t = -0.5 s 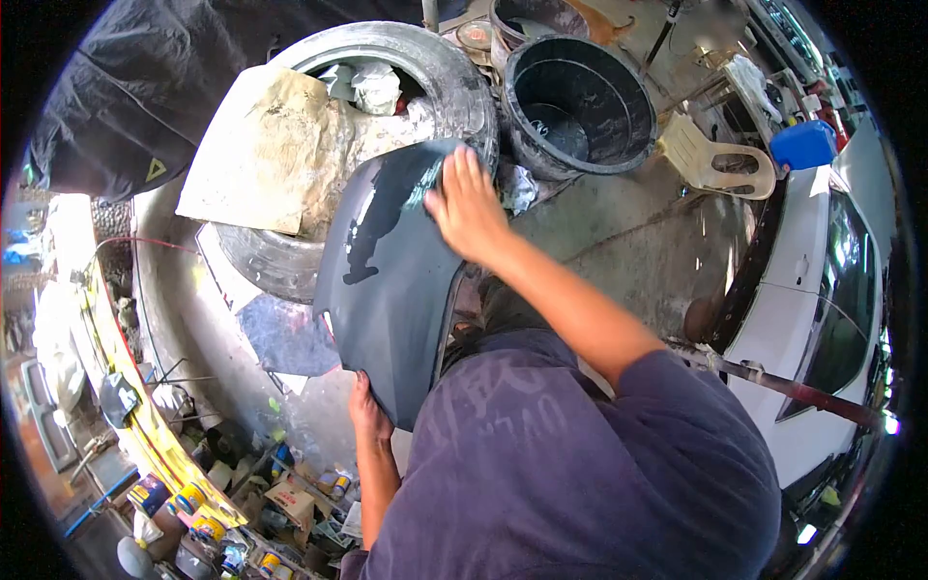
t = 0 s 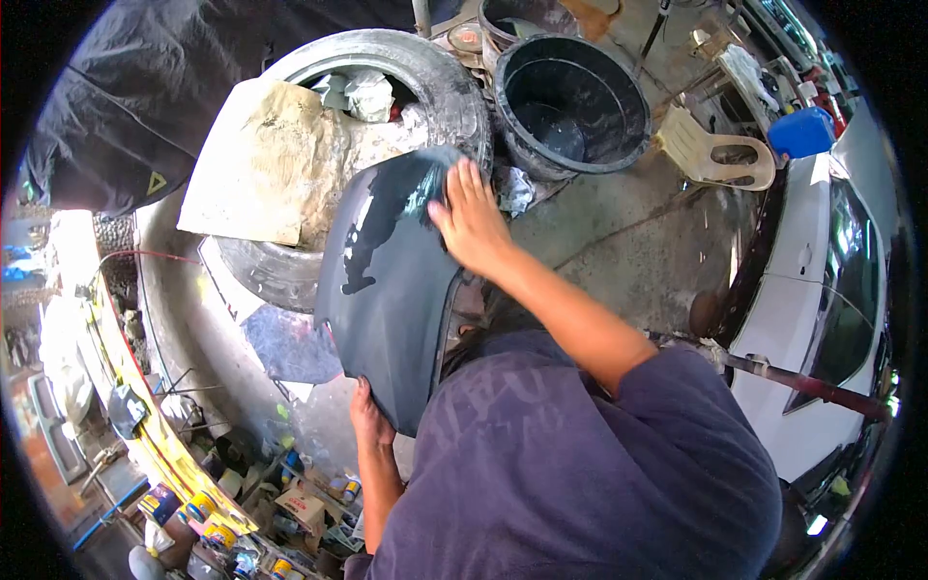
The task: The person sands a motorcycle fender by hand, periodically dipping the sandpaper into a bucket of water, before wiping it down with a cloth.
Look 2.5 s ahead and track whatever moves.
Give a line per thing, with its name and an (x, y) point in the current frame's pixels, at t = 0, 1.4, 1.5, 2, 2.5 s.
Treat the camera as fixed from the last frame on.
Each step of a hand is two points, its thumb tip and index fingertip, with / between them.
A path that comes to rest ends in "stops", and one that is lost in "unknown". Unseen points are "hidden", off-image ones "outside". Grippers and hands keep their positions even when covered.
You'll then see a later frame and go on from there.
small piece of sandpaper: (451, 162) (452, 157) (438, 204) (427, 171) (443, 158)
right hand: (434, 215)/(457, 175) (420, 206)/(445, 164) (413, 228)/(431, 181) (401, 206)/(423, 164) (418, 187)/(433, 154)

